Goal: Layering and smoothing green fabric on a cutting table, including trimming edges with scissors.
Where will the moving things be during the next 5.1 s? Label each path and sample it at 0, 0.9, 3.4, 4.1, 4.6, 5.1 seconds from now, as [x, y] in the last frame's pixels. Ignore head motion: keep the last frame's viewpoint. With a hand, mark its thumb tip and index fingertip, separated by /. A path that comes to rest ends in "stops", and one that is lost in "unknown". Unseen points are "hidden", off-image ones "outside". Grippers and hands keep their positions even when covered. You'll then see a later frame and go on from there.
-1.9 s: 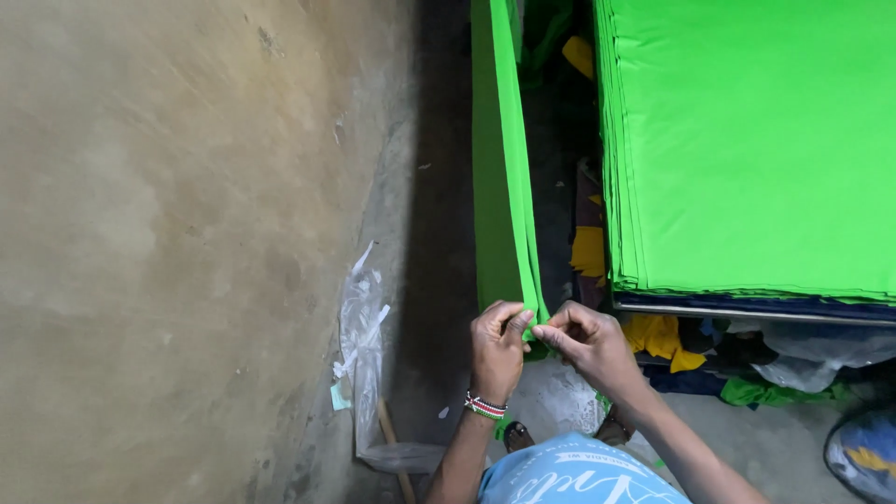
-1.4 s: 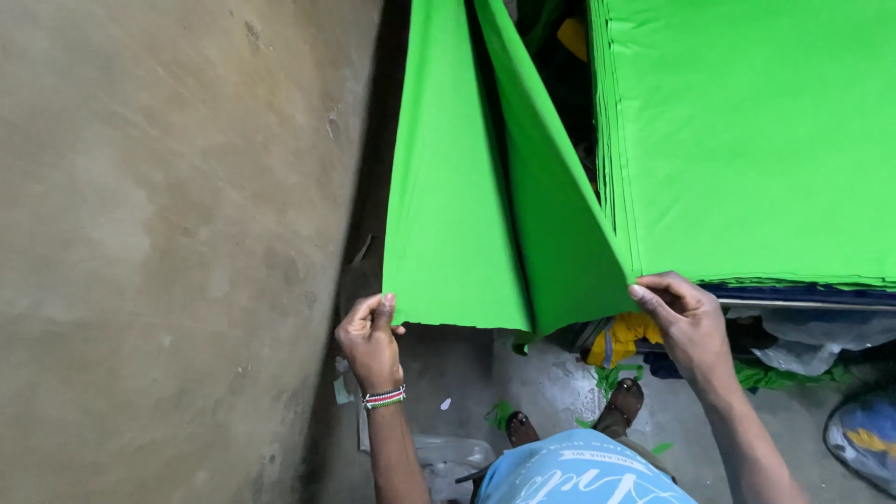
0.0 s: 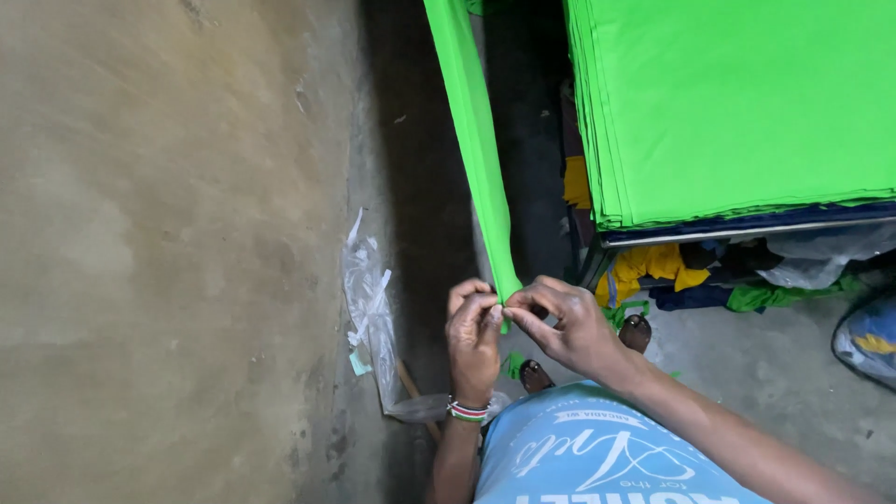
bright green fabric sheet: [473, 140] [483, 178] [238, 172] [563, 47] [750, 14] [865, 15]
left hand: [499, 306]/[507, 306] [471, 338]/[476, 330] unknown
right hand: [508, 313]/[506, 311] [490, 354]/[488, 349] [562, 300]/[563, 302] unknown

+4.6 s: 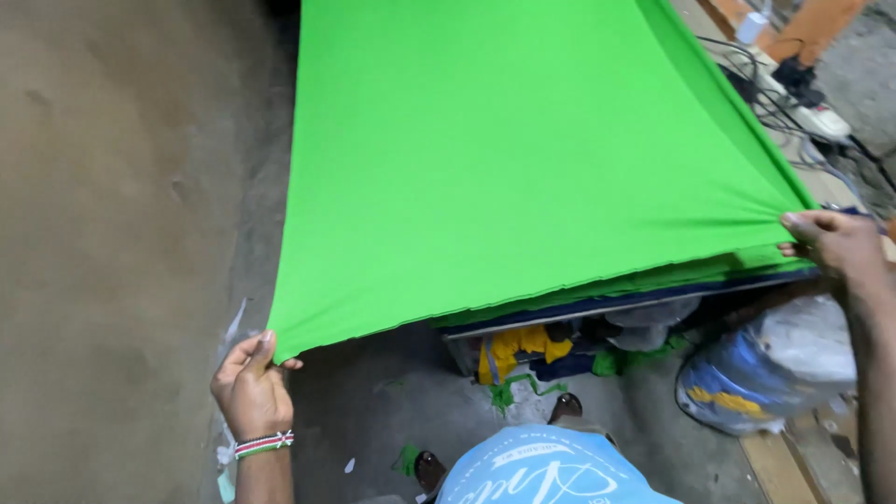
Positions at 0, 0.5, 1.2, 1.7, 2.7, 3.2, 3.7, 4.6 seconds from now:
bright green fabric sheet: [511, 154] [598, 155] [584, 178] [588, 172] [587, 193] [610, 197] [622, 186] [593, 154]
left hand: [269, 337]/[268, 340] [393, 285]/[390, 289] [424, 299]/[421, 298] [430, 300]/[422, 299] [422, 314]/[411, 315] [423, 313]/[417, 319] [427, 309]/[422, 313] [473, 234]/[448, 211]
right hand: [785, 218]/[786, 221] [812, 219]/[813, 221] [814, 222]/[826, 226] [822, 225]/[833, 229] [821, 240]/[835, 238] unknown

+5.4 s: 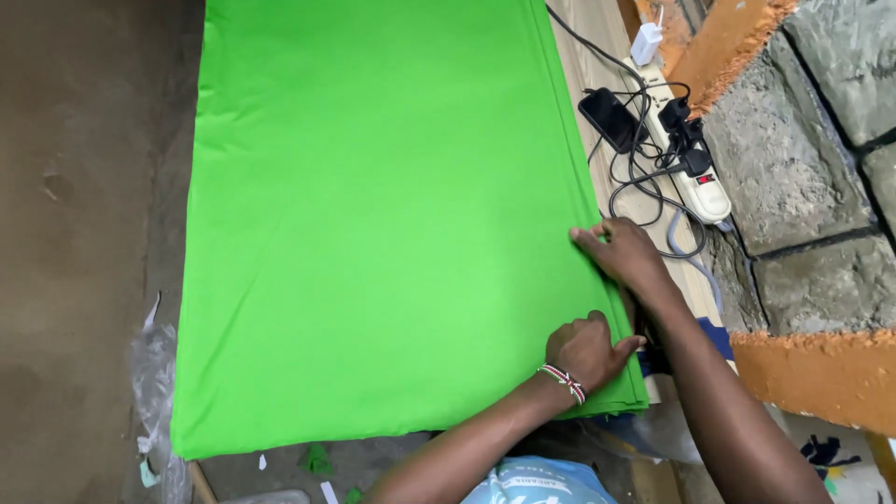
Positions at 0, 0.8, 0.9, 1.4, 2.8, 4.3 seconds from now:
bright green fabric sheet: [392, 224] [391, 226] [390, 222] [411, 206] [392, 212] [409, 227]
left hand: [639, 339]/[596, 336] [627, 340]/[609, 360] [625, 339]/[606, 362] [638, 343]/[618, 365] [586, 327]/[584, 332] [554, 353]/[560, 361]
right hand: [575, 234]/[590, 245] [535, 104]/[557, 122] [526, 80]/[550, 89] [531, 46]/[549, 48] [605, 336]/[620, 338] [511, 283]/[512, 239]

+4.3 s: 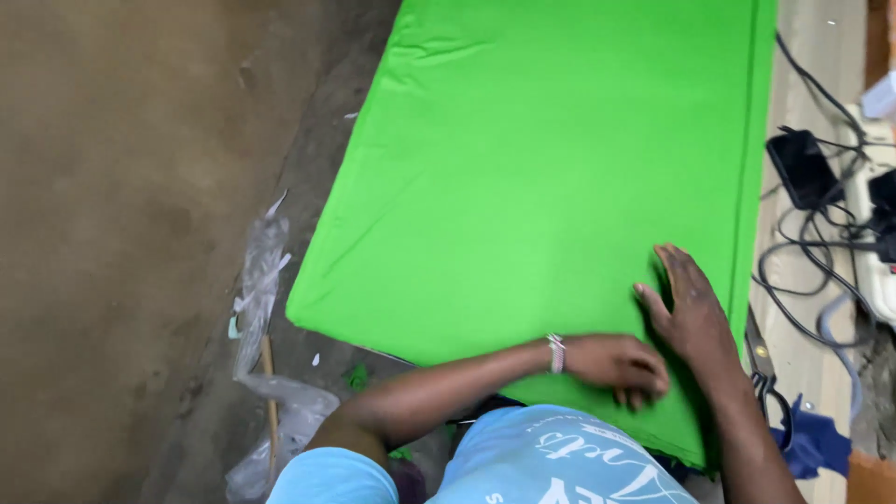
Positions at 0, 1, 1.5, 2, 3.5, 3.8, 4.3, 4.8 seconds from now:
bright green fabric sheet: [560, 203] [559, 211] [548, 177] [549, 153] [514, 233] stops
left hand: [657, 374]/[657, 385] [325, 282]/[304, 290] [324, 281]/[320, 282] [319, 286]/[314, 293] [324, 314]/[287, 322] [328, 321]/[276, 337] [558, 384]/[539, 332] [551, 390]/[534, 338]
right hand: [640, 291]/[660, 250] [651, 405]/[663, 366] [637, 350]/[658, 310] [671, 385]/[686, 349] [667, 412]/[684, 368] [666, 405]/[669, 368] [666, 409]/[675, 366] [617, 408]/[636, 361]

